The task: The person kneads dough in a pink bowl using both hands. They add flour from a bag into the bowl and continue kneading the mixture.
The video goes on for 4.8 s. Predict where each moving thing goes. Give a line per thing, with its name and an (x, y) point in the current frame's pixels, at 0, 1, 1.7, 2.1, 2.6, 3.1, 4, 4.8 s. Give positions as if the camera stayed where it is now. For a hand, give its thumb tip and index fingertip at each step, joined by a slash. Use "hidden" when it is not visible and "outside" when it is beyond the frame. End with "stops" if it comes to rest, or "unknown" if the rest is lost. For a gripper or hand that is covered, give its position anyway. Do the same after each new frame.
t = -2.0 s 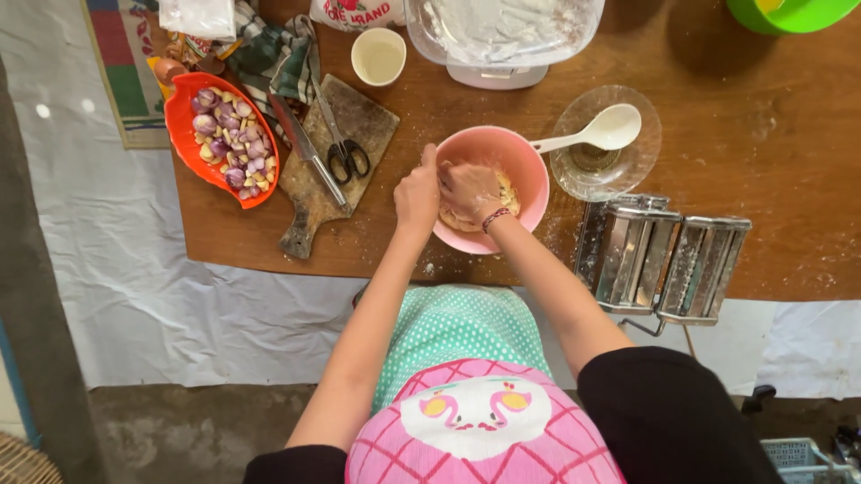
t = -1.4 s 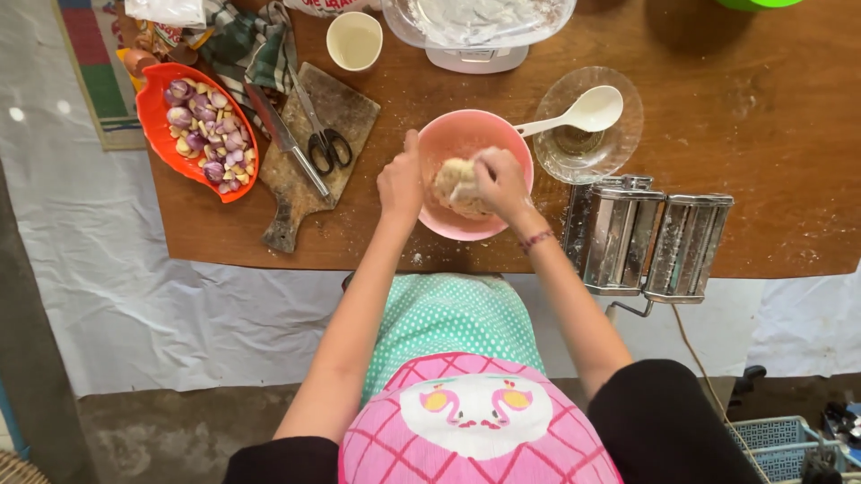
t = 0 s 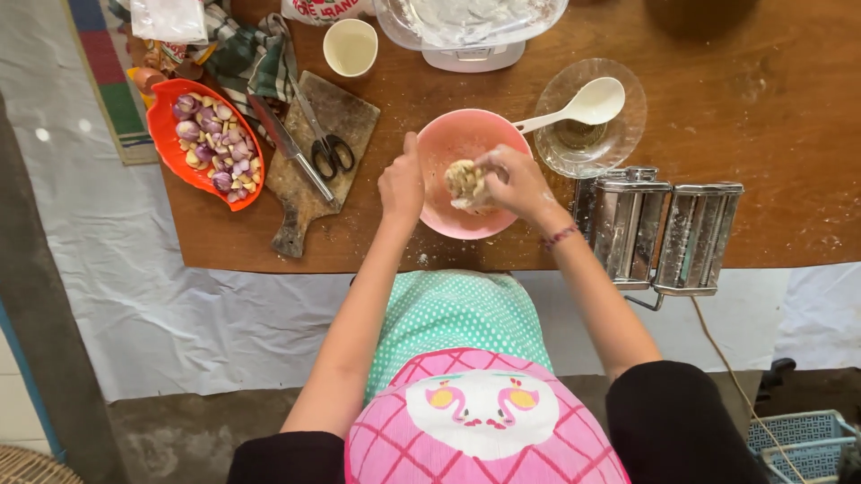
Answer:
lump of pale dough: (467, 183) (460, 174) (466, 200) (477, 181) (467, 177) (455, 191) (469, 193) (458, 197)
left hand: (408, 167)/(412, 142) (410, 165)/(413, 144) (408, 167)/(409, 139) (410, 167)/(411, 143) (408, 168)/(410, 142) (407, 168)/(409, 144) (462, 153)/(461, 138) (453, 167)/(451, 161)
right hand: (482, 176)/(479, 171) (441, 165)/(452, 159) (449, 197)/(467, 187) (435, 193)/(439, 180) (467, 182)/(475, 166) (435, 206)/(449, 176) (481, 165)/(482, 159) (464, 161)/(466, 167)

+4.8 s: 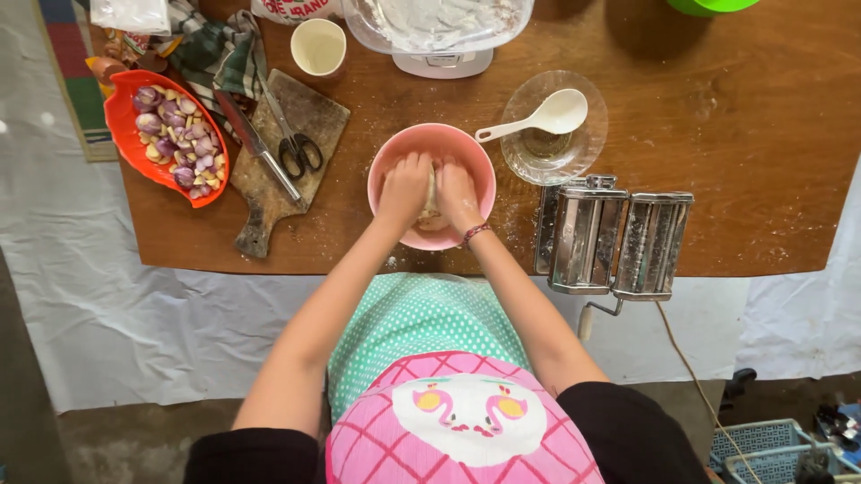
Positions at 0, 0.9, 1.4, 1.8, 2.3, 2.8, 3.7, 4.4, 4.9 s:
pink mixing bowl: (432, 186) (435, 197) (437, 184) (434, 189) (440, 203) (427, 201) (436, 182) (435, 184) (432, 192)
lump of pale dough: (430, 199) (432, 209) (432, 201) (434, 200) (427, 202) (417, 215) (428, 197) (439, 195) (430, 205)
left hand: (426, 170)/(424, 164) (433, 158)/(426, 163) (439, 153)/(436, 151) (414, 215)/(423, 171) (422, 225)/(421, 211) (416, 226)/(416, 205) (431, 140)/(427, 165) (415, 219)/(422, 170) (399, 192)/(409, 187)
right hand: (436, 164)/(440, 170) (437, 155)/(440, 154) (442, 143)/(446, 146) (445, 204)/(439, 170) (439, 218)/(440, 210) (418, 196)/(423, 191) (427, 150)/(432, 168) (443, 149)/(435, 162) (419, 182)/(430, 174)

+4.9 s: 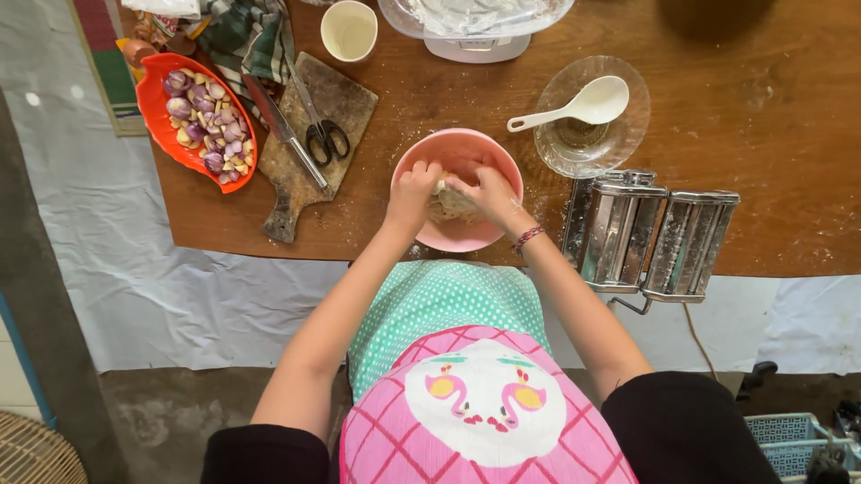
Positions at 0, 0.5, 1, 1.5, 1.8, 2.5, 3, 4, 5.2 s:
lump of pale dough: (452, 200) (451, 193) (453, 191) (441, 189) (433, 191) (454, 171) (458, 174) (447, 178) (467, 193)
left hand: (420, 184)/(432, 180) (440, 206)/(443, 171) (441, 188)/(435, 174) (443, 187)/(424, 190) (423, 180)/(417, 183) (440, 212)/(443, 204) (449, 223)/(447, 155) (424, 184)/(423, 160) (403, 171)/(408, 154)
right hand: (442, 179)/(453, 169) (455, 189)/(463, 176) (467, 174)/(468, 159) (464, 165)/(466, 159) (470, 161)/(470, 164) (457, 203)/(470, 180) (449, 187)/(456, 148) (444, 177)/(465, 139) (417, 198)/(422, 168)

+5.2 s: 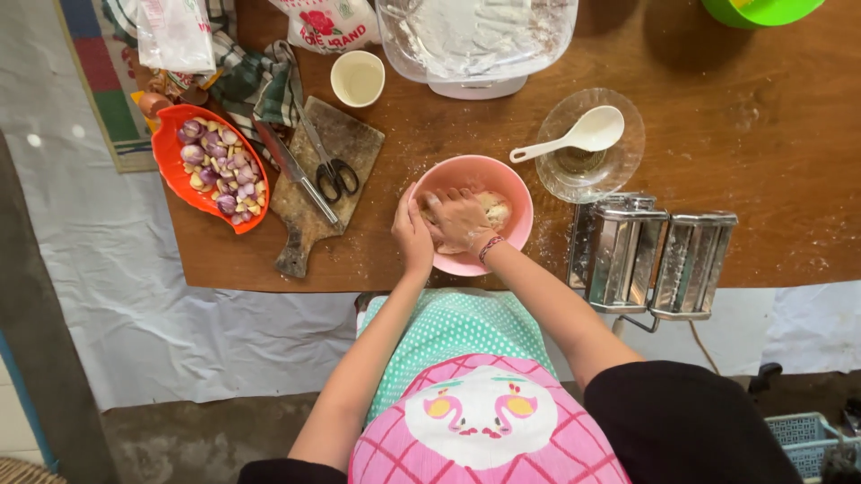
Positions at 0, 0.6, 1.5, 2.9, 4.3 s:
lump of pale dough: (471, 216) (461, 225) (470, 209) (468, 212) (450, 223)
right hand: (423, 223)/(427, 195) (437, 217)/(441, 211) (418, 224)/(425, 222) (415, 220)/(425, 215) (430, 211)/(434, 209)

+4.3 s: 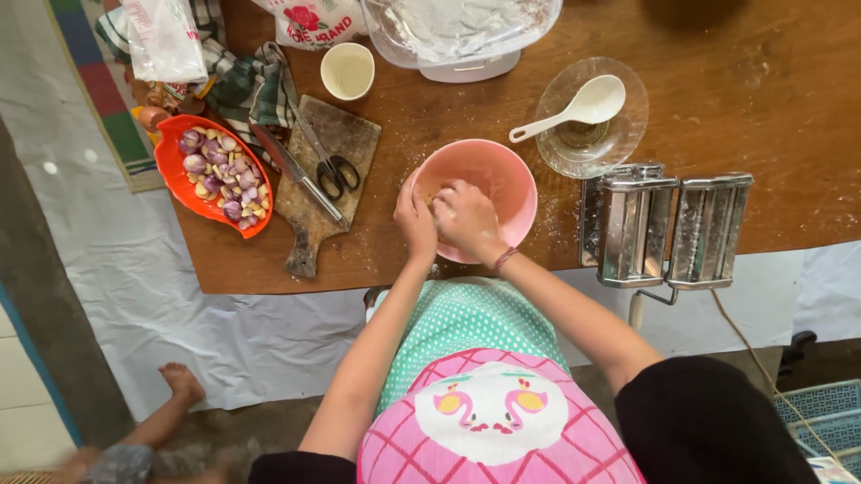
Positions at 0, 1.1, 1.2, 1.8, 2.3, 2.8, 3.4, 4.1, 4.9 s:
lump of pale dough: (455, 212) (459, 220) (456, 228) (472, 207) (464, 219) (485, 210) (472, 198) (487, 211) (462, 191)
right hand: (433, 203)/(437, 199) (464, 183)/(471, 204) (445, 209)/(459, 205) (419, 201)/(424, 193) (432, 194)/(449, 196) (435, 231)/(442, 222) (433, 164)/(445, 175) (430, 224)/(438, 216) (482, 236)/(492, 181)

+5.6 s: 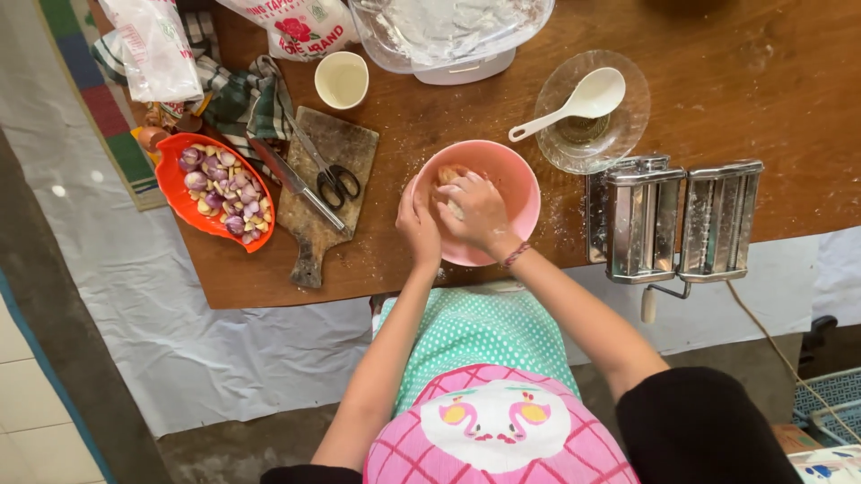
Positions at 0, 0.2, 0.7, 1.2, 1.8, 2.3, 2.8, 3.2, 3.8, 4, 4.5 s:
lump of pale dough: (456, 192) (456, 194) (451, 191) (459, 226) (464, 206) (465, 217) (471, 202) (464, 208) (468, 211) (467, 207) (462, 215)
right hand: (436, 204)/(439, 191) (433, 195)/(438, 190) (450, 157)/(453, 156) (437, 239)/(446, 221) (428, 176)/(441, 184) (463, 206)/(477, 213) (414, 205)/(425, 200) (459, 169)/(462, 180) (440, 237)/(440, 209) (424, 207)/(438, 198) (472, 212)/(461, 190)

